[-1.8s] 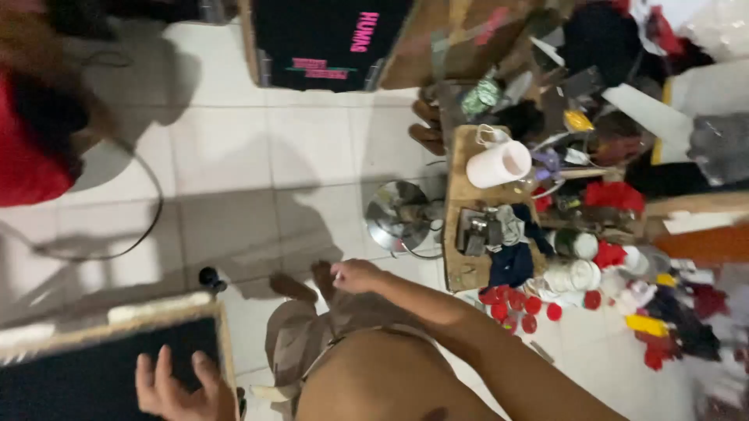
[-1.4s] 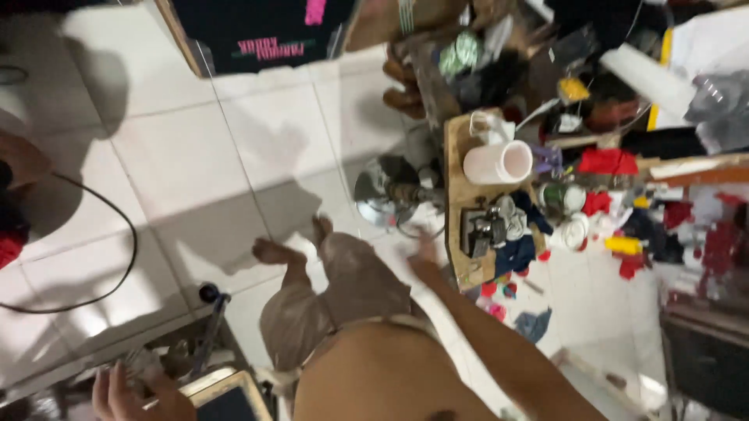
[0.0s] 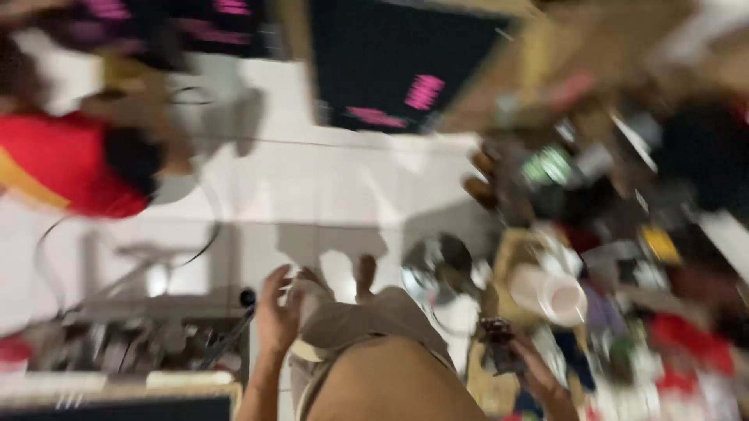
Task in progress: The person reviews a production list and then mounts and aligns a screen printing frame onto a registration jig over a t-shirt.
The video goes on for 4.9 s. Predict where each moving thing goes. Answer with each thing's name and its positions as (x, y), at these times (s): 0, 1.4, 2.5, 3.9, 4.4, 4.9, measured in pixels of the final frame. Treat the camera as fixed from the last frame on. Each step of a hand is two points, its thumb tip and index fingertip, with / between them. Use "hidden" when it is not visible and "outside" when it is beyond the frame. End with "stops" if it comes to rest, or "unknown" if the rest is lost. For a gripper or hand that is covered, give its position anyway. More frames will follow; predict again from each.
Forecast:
metal screw clamp: (501, 354) outside outside stops
metal screw clamp: (495, 331) outside outside stops
hinged metal registration jig: (140, 339) (140, 339) (140, 339) outside outside outside
left hand: (298, 288)/(291, 267) (120, 393)/(130, 399) outside unknown
right hand: (503, 342)/(494, 320) outside outside outside outside outside

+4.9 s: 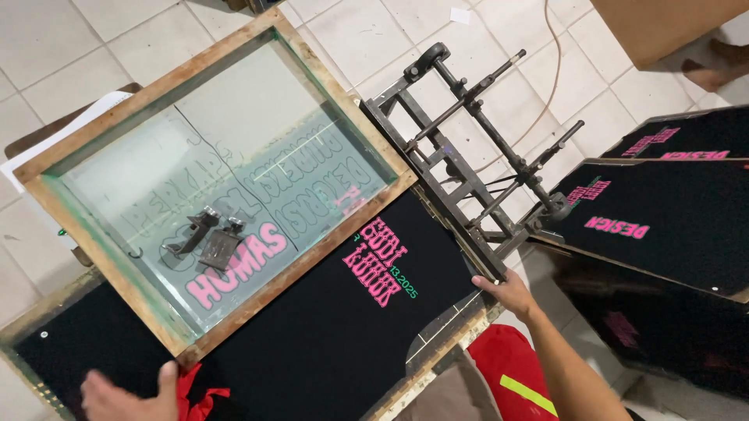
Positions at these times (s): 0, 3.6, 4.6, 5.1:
hinged metal registration jig: (468, 170) (462, 161) (463, 151) (456, 141)
right hand: (474, 279)/(481, 270) (465, 273)/(482, 280) (387, 163)/(407, 150) (389, 165)/(409, 157)

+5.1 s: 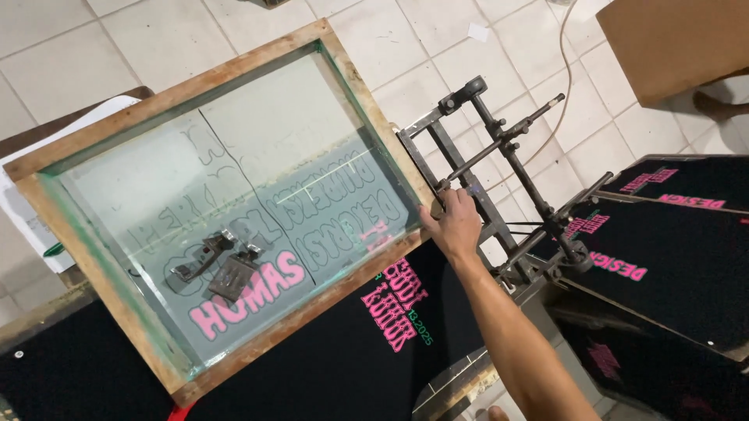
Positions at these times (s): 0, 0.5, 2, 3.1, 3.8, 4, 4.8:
metal screw clamp: (233, 277) (233, 277) (233, 277) (435, 202) (426, 177) stops
wooden screen printing frame: (228, 208) (228, 213) (264, 193) (238, 215) stops
left hand: (130, 381)/(73, 384) (133, 376)/(61, 379) (187, 356)/(130, 345) (431, 221)/(410, 194) (419, 189)/(405, 192) stops
right hand: (421, 211)/(443, 205) (422, 209)/(442, 205) (425, 201)/(449, 197) (456, 181)/(446, 178) (444, 173)/(433, 159) (446, 167)/(434, 156) (440, 168)/(433, 158)

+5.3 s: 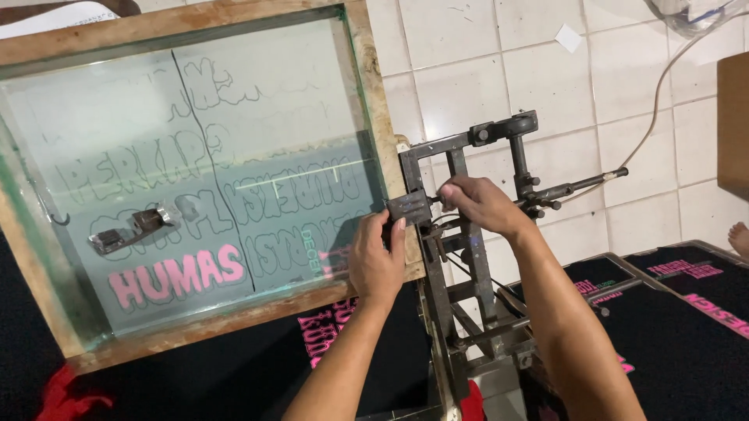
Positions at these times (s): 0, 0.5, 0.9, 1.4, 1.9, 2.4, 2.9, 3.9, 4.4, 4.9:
right hand: (435, 203)/(434, 189) (435, 209)/(431, 181) (435, 209)/(430, 182) (437, 206)/(433, 184) (434, 209)/(431, 189) (441, 206)/(439, 197) (438, 206)/(433, 183) (438, 193)/(442, 202) (435, 210)/(434, 189) (435, 210)/(430, 185)

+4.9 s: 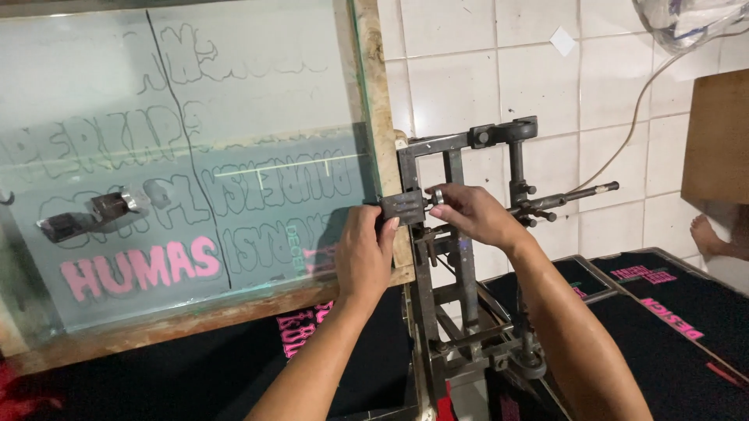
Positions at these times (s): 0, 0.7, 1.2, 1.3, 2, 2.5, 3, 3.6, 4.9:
metal screw clamp: (90, 216) (90, 216) (90, 216) (90, 216) (90, 216) (90, 216) (90, 216) (90, 216) (391, 196)
wooden screen printing frame: (173, 150) (175, 151) (177, 149) (183, 156) (188, 159) (199, 152) (210, 153) (207, 144) (184, 161)
left hand: (394, 220)/(379, 215) (393, 223)/(379, 215) (393, 222)/(380, 214) (394, 223)/(380, 214) (395, 223)/(381, 215) (396, 224)/(381, 216) (395, 224)/(379, 218) (397, 229)/(379, 215) (387, 197)/(382, 193)
right hand: (430, 214)/(426, 188) (434, 209)/(428, 197) (429, 192)/(425, 200) (428, 198)/(425, 184) (426, 207)/(425, 192) (428, 213)/(421, 191) (425, 211)/(425, 180) (427, 197)/(429, 181) (430, 185)/(418, 155)

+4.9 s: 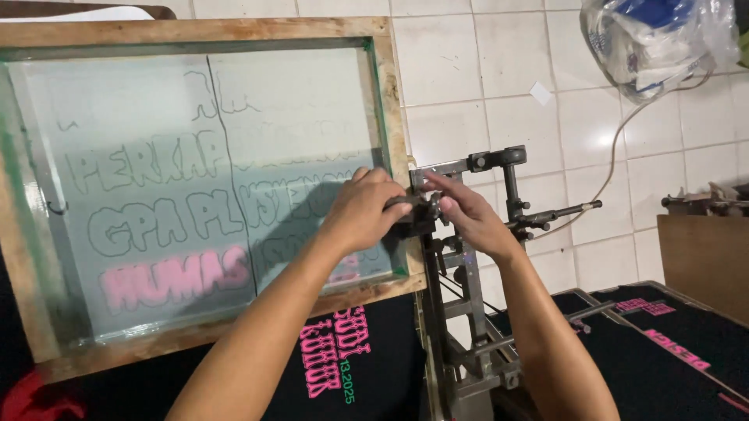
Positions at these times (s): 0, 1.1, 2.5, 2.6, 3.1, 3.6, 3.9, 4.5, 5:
metal screw clamp: (408, 207) (413, 190) stops
left hand: (404, 208)/(399, 206) (405, 191)/(393, 203) stops
right hand: (441, 198)/(429, 174) (436, 182)/(432, 182) (444, 167)/(440, 180) (438, 183)/(432, 177) (438, 185)/(433, 177) (437, 188)/(438, 180) (439, 185)/(434, 174) (436, 186)/(437, 187) (436, 198)/(431, 167)

